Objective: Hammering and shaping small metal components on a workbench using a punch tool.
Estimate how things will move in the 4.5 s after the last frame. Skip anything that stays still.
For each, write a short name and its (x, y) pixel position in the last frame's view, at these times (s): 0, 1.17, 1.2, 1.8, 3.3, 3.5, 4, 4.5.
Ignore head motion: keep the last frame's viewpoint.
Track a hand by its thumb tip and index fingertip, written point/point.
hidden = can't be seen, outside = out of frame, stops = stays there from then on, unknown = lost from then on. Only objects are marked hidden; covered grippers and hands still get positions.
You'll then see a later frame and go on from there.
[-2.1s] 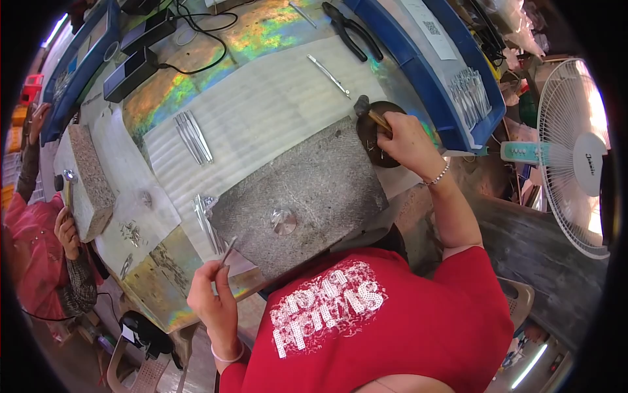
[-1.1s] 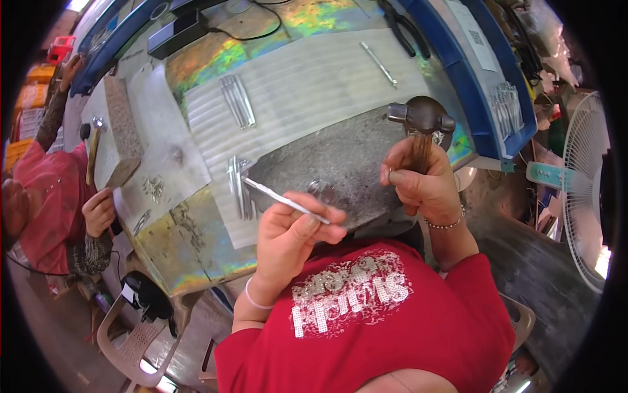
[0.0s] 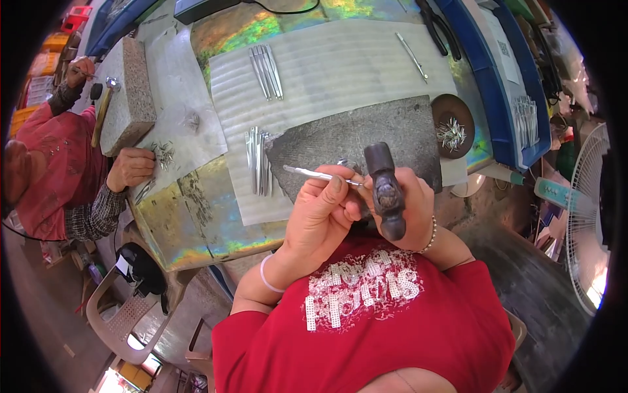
ball-peen hammer with wooden handle: (387, 198) (398, 159) (398, 159) (399, 163) (395, 167) (393, 165) (368, 234) (438, 218)
slim silver metal rod: (320, 176) (303, 177) (303, 178) (303, 184) (302, 188) (331, 210) (357, 195) (364, 194)
tiny metal pin: (358, 185) (338, 178) (338, 178) hidden hidden hidden hidden hidden
left hand: (329, 179)/(344, 171) (334, 178)/(337, 176) (333, 179)/(337, 176) (337, 179)/(338, 178) (334, 183)/(334, 176) (336, 192)/(347, 177) (358, 200)/(355, 188) (347, 190)/(351, 185)
right hand: (362, 195)/(377, 177) (391, 176)/(384, 152) (390, 176)/(382, 153) (388, 180)/(386, 154) (386, 182)/(384, 149) (385, 181)/(380, 150) (360, 230)/(358, 216) (433, 238)/(433, 204)

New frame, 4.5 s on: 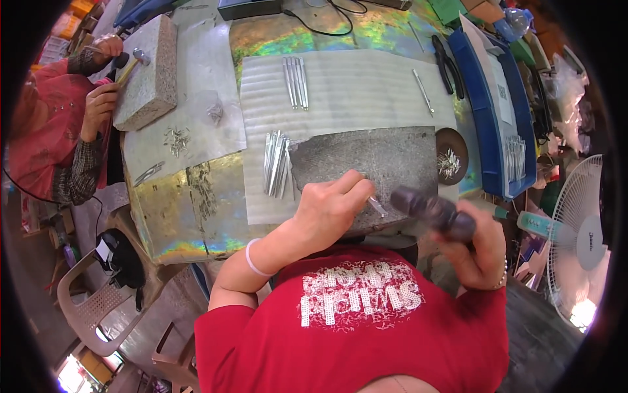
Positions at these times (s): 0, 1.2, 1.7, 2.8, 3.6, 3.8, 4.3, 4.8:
ball-peen hammer with wooden handle: (446, 220) (430, 254) (417, 169) (415, 163) stops
slim silver metal rod: (375, 203) (370, 200) (315, 173) (379, 216) (376, 199) (347, 187) (314, 200) (365, 190)
silver metal rod with knobbed tip: (424, 91) (424, 91) (424, 91) (424, 91) (424, 91) (424, 91) (443, 82) (385, 215)
left hand: (359, 199)/(365, 194) (360, 195)/(367, 191) (332, 183)/(347, 182) (376, 228)/(374, 215) (371, 211)/(375, 201) (338, 207)/(332, 199) (307, 206)/(321, 195) (361, 200)/(365, 190)
right hand: (441, 238)/(445, 205) (443, 260)/(446, 224) (424, 191)/(425, 162) (383, 193)/(386, 188) (388, 172)/(386, 168) (429, 98)/(433, 92) (444, 88)/(444, 83) (390, 203)/(387, 197)

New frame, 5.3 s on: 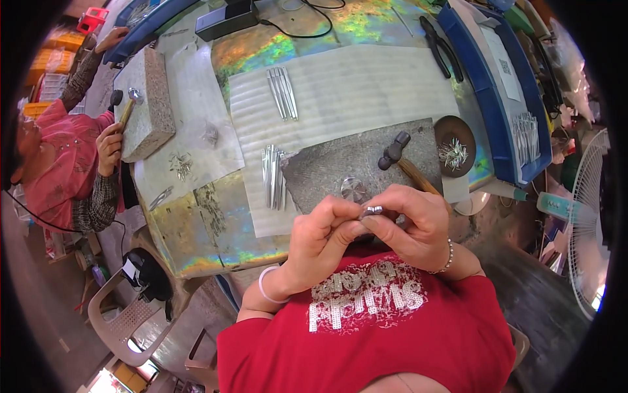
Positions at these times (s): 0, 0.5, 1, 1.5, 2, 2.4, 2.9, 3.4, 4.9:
slim silver metal rod: (369, 210) (371, 211) (373, 210) (370, 234) (378, 234) (391, 241) (392, 227) (368, 180) hidden
silver metal rod with knobbed tip: (378, 210) (378, 209) (384, 204) (377, 229) (387, 229) (400, 237) (401, 225) (389, 179) (412, 73)
left hand: (358, 225)/(357, 215) (362, 225)/(359, 215) (371, 223)/(366, 217) (377, 220)/(370, 220) (394, 214)/(381, 221) (411, 225)/(388, 230) (414, 213)/(391, 218) (379, 168)/(368, 177) (258, 181)/(255, 166)
right hand: (368, 220)/(372, 209) (366, 223)/(370, 209) (376, 213)/(382, 210) (379, 191)/(388, 199) (387, 178)/(394, 192) (409, 183)/(412, 196) (413, 173)/(415, 187) (398, 119)/(395, 132) (418, 190)/(416, 159)

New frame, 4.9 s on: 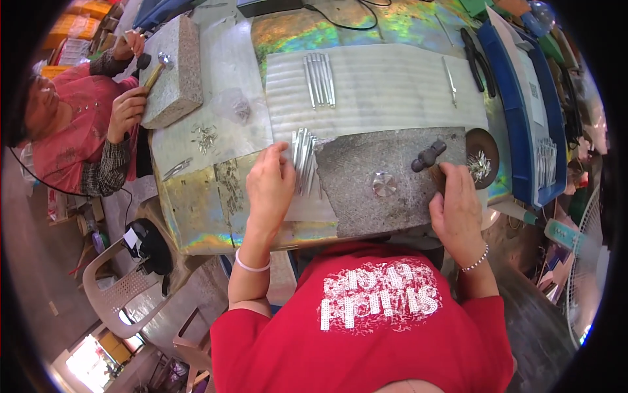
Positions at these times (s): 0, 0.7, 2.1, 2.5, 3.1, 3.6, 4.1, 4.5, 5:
ball-peen hammer with wooden handle: (437, 173) (497, 167) (477, 177) (436, 199) (426, 216) (413, 191) (432, 183) (435, 189) (434, 190)
slim silver metal rod: hidden hidden (325, 205) (359, 190) (355, 193) (323, 185) (343, 183) (349, 187) (348, 189)
tiny metal pin: hidden hidden hidden (402, 213) (392, 207) (367, 202) (381, 193) (385, 193) (386, 193)
left hand: (285, 163)/(284, 148) (274, 158)/(276, 140) (341, 208)/(336, 197) (365, 199)/(376, 192) (358, 195)/(371, 192) (330, 188)/(338, 185) (368, 189)/(372, 187) (373, 191)/(374, 186) (373, 190)/(374, 187)
right hand: (443, 196)/(446, 166) (488, 169)/(489, 166) (460, 184)/(461, 182) (409, 212)/(405, 210) (390, 213)/(401, 199) (399, 204)/(409, 173) (426, 196)/(424, 166) (425, 199)/(421, 172) (423, 201)/(420, 174)

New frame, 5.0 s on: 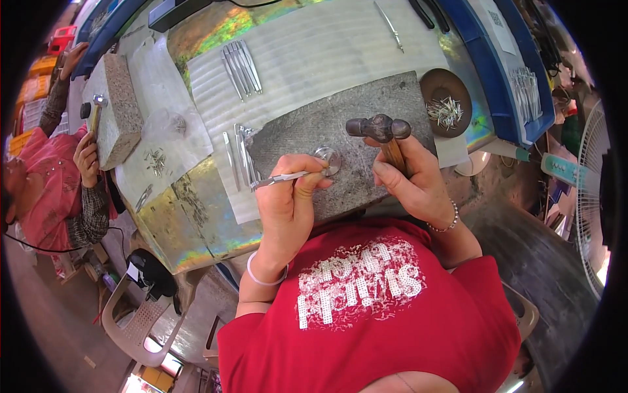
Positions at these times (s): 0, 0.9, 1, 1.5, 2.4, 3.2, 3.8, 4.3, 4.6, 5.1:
ball-peen hammer with wooden handle: (391, 151) (388, 152) (389, 153) (392, 153) (329, 263) (346, 290) (374, 302) (435, 241) (384, 142) (384, 140)
slim silver metal rod: (286, 178) (305, 196) (312, 200) (277, 168) (344, 184) (346, 180) (345, 182) (275, 185) (242, 163) (304, 135)
tiny metal pin: (332, 170) hidden hidden hidden hidden hidden hidden hidden (310, 197) (341, 194)
left hand: (315, 172)/(316, 167) (320, 176)/(324, 170) (321, 178)/(327, 170) (312, 168)/(317, 165) (343, 191)/(339, 179) (336, 183)/(338, 171) (320, 181)/(336, 171) (317, 194)/(325, 185) (256, 169)/(284, 169) (323, 154)/(323, 117)
right hand: (380, 168)/(370, 138) (375, 167)/(369, 138) (376, 166)/(370, 136) (374, 169)/(370, 140) (344, 229)/(334, 216) (413, 254)/(404, 221) (424, 263)/(423, 225) (443, 219)/(441, 173) (411, 156)/(400, 126) (386, 15)/(398, 16)

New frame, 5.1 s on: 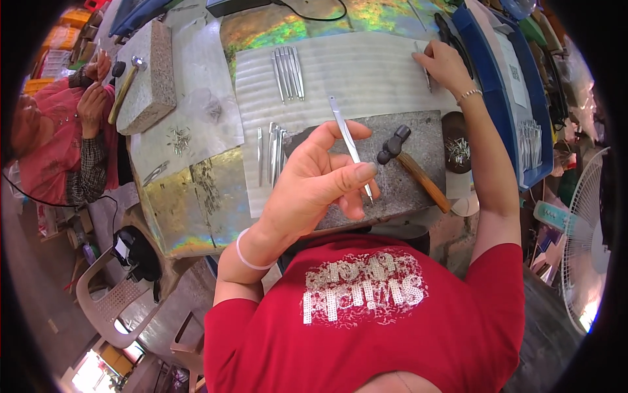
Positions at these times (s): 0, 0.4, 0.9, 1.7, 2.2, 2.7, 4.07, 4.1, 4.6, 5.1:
silver metal rod with knobbed tip: (425, 68) (436, 77) (414, 205) (425, 198) (408, 205) (410, 200) (449, 144) (451, 129) (425, 72) (422, 71)
slim silver metal rod: (349, 145) (352, 144) (405, 190) (415, 199) (398, 211) (405, 197) (370, 185) (364, 180) (330, 155) (322, 154)
tiny metal pin: (372, 201) hidden hidden hidden hidden (387, 237) (375, 239) (374, 236) (357, 203) hidden
left hand: (367, 163)/(365, 134) (360, 162)/(369, 155) (394, 202)/(399, 185) (397, 214)/(400, 205) (404, 206)/(401, 204) (423, 189)/(410, 189) (381, 211)/(381, 186) (373, 206)/(374, 179) (339, 166)/(334, 143) (341, 170)/(333, 145)
right hand: (420, 56)/(430, 58) (432, 71)/(431, 64) (420, 197)/(420, 191) (409, 209)/(416, 196) (414, 174)/(421, 184) (426, 152)/(429, 166) (450, 108)/(444, 125) (453, 89)/(448, 104) (418, 50)/(425, 47) (417, 186)/(423, 160)

